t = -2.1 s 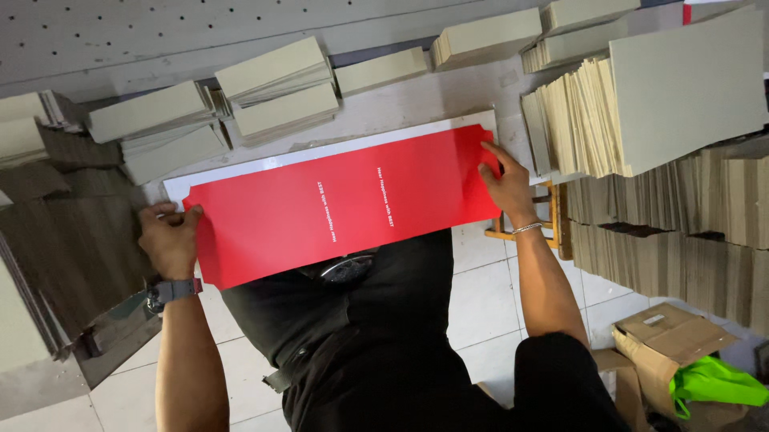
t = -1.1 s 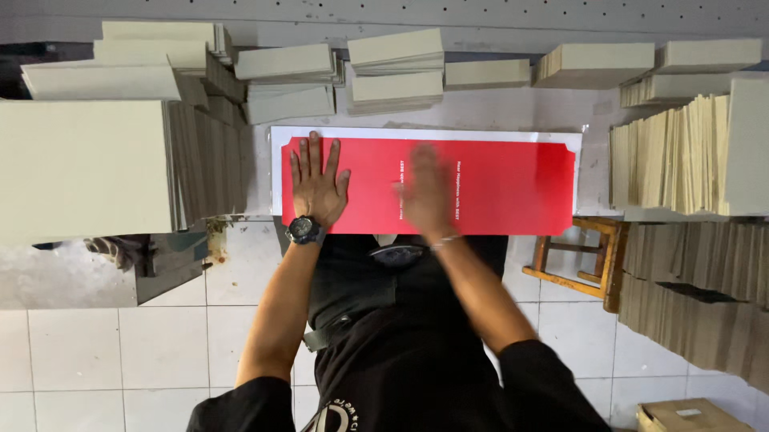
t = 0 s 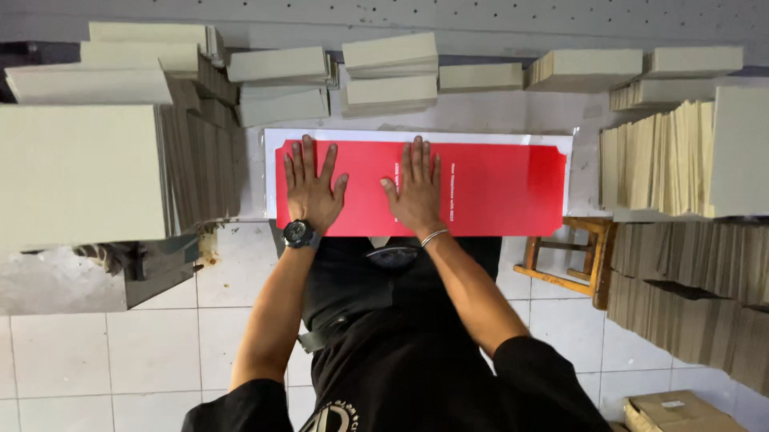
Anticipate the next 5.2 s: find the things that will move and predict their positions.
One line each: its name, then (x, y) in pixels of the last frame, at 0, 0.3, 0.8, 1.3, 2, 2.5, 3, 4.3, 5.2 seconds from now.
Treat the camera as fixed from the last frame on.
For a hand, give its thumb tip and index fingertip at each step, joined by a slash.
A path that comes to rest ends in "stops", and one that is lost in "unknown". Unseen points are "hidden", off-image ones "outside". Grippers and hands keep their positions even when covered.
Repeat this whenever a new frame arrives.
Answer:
red printed cover sheet: (421, 188) (421, 195) (423, 198) (450, 145) outside stops
narrow grey cardboard strip: hidden hidden hidden hidden hidden (279, 100) hidden (411, 183) (422, 156)
narrow grey cardboard strip: hidden hidden hidden hidden hidden (381, 47) (427, 142) (433, 182) (448, 147)
left hand: (348, 173)/(334, 144) (349, 174)/(335, 143) (319, 223)/(327, 197) (261, 129)/(254, 107) (306, 9)/outside (301, 115)/(297, 100) (376, 173)/(374, 157) (411, 228)/(408, 195) (473, 219)/(477, 167)
right hand: (381, 179)/(405, 144) (390, 189)/(412, 152) (513, 230)/(519, 201) (622, 152)/(639, 142) (464, 65)/(467, 45) (409, 95)/(407, 71) (433, 157)/(438, 163) (434, 193)/(442, 208) (515, 217)/(523, 215)

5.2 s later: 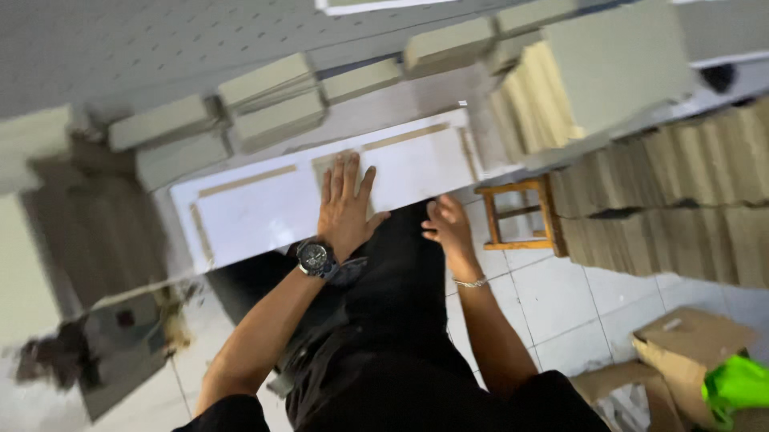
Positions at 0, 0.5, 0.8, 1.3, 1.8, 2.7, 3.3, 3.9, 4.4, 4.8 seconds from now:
narrow grey cardboard strip: (324, 178) (327, 200) stops
narrow grey cardboard strip: (346, 162) (348, 191) stops
large grey cardboard panel: hidden (591, 53) (596, 62) (733, 134) (654, 224) (421, 177) (418, 173) stops
large grey cardboard panel: hidden hidden hidden hidden hidden (250, 237) (268, 230) (269, 228) (263, 229) (262, 227)
left hand: (388, 218)/(371, 170) (546, 136)/(560, 83) (559, 96)/(561, 55) (604, 130)/(600, 66) (619, 61)/(632, 17) (287, 270)/(265, 261) (295, 253)/(289, 256) (296, 251)/(291, 255) (287, 247)/(283, 253) (288, 246)/(284, 254)
right hand: (430, 203)/(441, 198) (623, 118)/(645, 64) (624, 116)/(614, 89) (712, 195)/(702, 212) (626, 262)/(654, 260) (428, 201)/(438, 205) (430, 199)/(428, 215) (360, 202)/(364, 187) (367, 188)/(366, 163) (368, 188)/(366, 161)

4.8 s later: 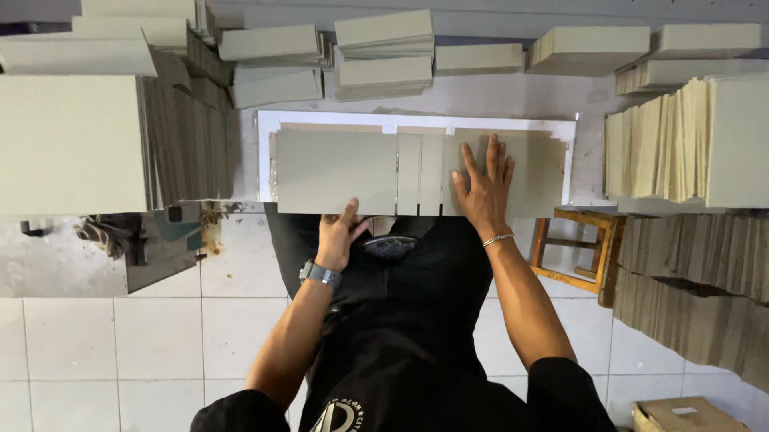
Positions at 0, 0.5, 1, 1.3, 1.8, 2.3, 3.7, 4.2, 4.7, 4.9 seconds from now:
red printed cover sheet: hidden hidden hidden hidden hidden hidden hidden hidden (456, 206) (427, 205)
large grey cardboard panel: (336, 173) (334, 172) (336, 169) (336, 173) (338, 176) (335, 165) (317, 182) (317, 182) hidden hidden
left hand: (356, 201)/(347, 206) (379, 174)/(373, 153) (384, 162)/(379, 130) (383, 162)/(379, 130) (384, 158)/(388, 133) (383, 152)/(388, 131) (351, 150)/(349, 121) (339, 99)/(314, 92) (293, 176)/(274, 166) (281, 173)/(283, 157)
right hand: (455, 173)/(464, 145) (431, 174)/(437, 146) (429, 171)/(429, 147) (436, 170)/(441, 144) (442, 178)/(448, 153) (456, 102)/(473, 66) unknown

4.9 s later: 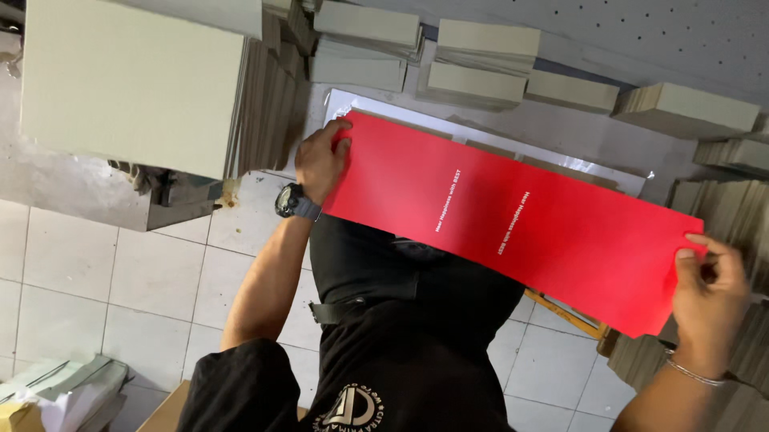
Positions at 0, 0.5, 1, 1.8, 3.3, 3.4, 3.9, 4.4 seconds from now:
red printed cover sheet: (487, 214) (485, 202) (478, 196) (485, 195) stops
left hand: (343, 143)/(350, 127) (348, 136)/(353, 116) (343, 137)/(346, 120) (344, 136)/(345, 118) (387, 142)/(356, 112) (387, 142)/(356, 112) (388, 143)/(361, 110) (380, 215)/(382, 167)
right hand: (688, 253)/(691, 239) (668, 241)/(669, 227) (629, 215)/(635, 204) (622, 208)/(627, 197) (562, 189)/(605, 177) (534, 185)/(577, 169) (441, 168)/(479, 140) (520, 252)/(568, 215)

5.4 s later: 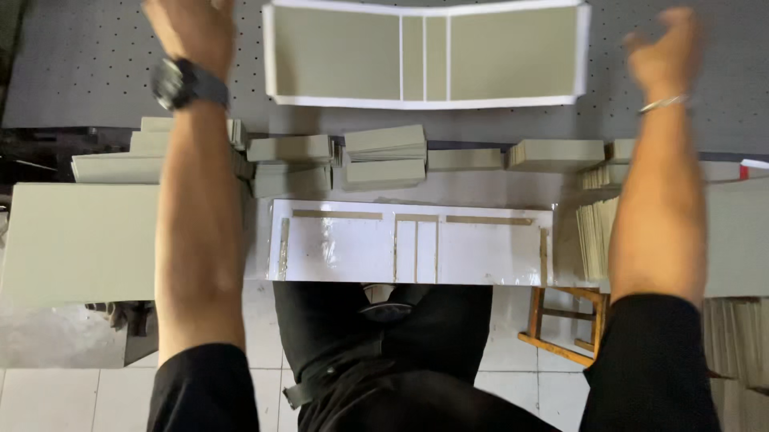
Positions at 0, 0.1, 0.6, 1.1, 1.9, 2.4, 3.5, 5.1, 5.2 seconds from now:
narrow grey cardboard strip: hidden hidden hidden (289, 174) (409, 261) (404, 257) (402, 240) (406, 248) (406, 248)
narrow grey cardboard strip: hidden hidden (383, 132) (382, 130) (431, 256) (429, 258) (426, 247) stops
large grey cardboard panel: hidden hidden hidden hidden hidden hidden (715, 239) (492, 254) (492, 252)
large grey cardboard panel: hidden hidden hidden hidden hidden hidden (114, 223) hidden (172, 243)
right hand: (634, 30)/(664, 14) (568, 68)/(589, 50) (398, 173)/(398, 154) (401, 178)/(405, 157) (424, 272)/(433, 278) (428, 266)/(442, 271) (458, 254)/(472, 227) (497, 282)/(504, 291) (496, 277)/(502, 287)

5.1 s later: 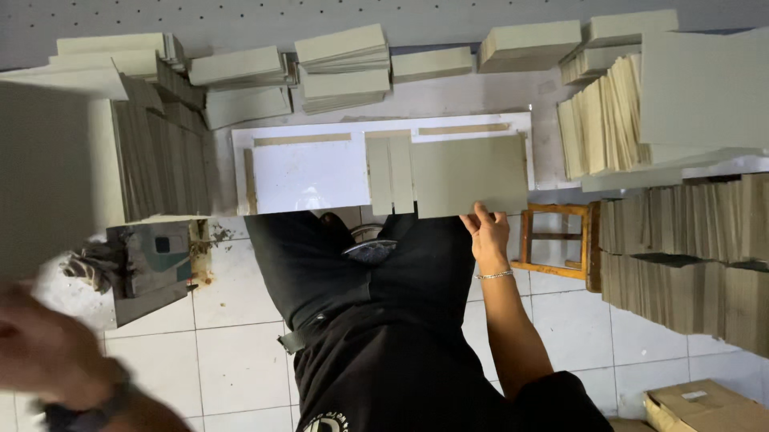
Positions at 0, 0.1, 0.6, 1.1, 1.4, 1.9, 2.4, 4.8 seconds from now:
narrow grey cardboard strip: (380, 175) (380, 175) (380, 175) (373, 163) (374, 159) (376, 175) stops
narrow grey cardboard strip: (401, 174) (401, 174) (401, 174) (399, 160) (398, 156) (397, 174) stops
large grey cardboard panel: hidden (123, 187) (311, 194) (314, 189) (312, 187) (313, 179) stops
right hand: (477, 203)/(486, 212) (476, 199)/(483, 209) (440, 209)/(449, 212) (352, 192)/(356, 163) (351, 191)/(356, 161) (395, 102)/(418, 66) outside (509, 71)/outside

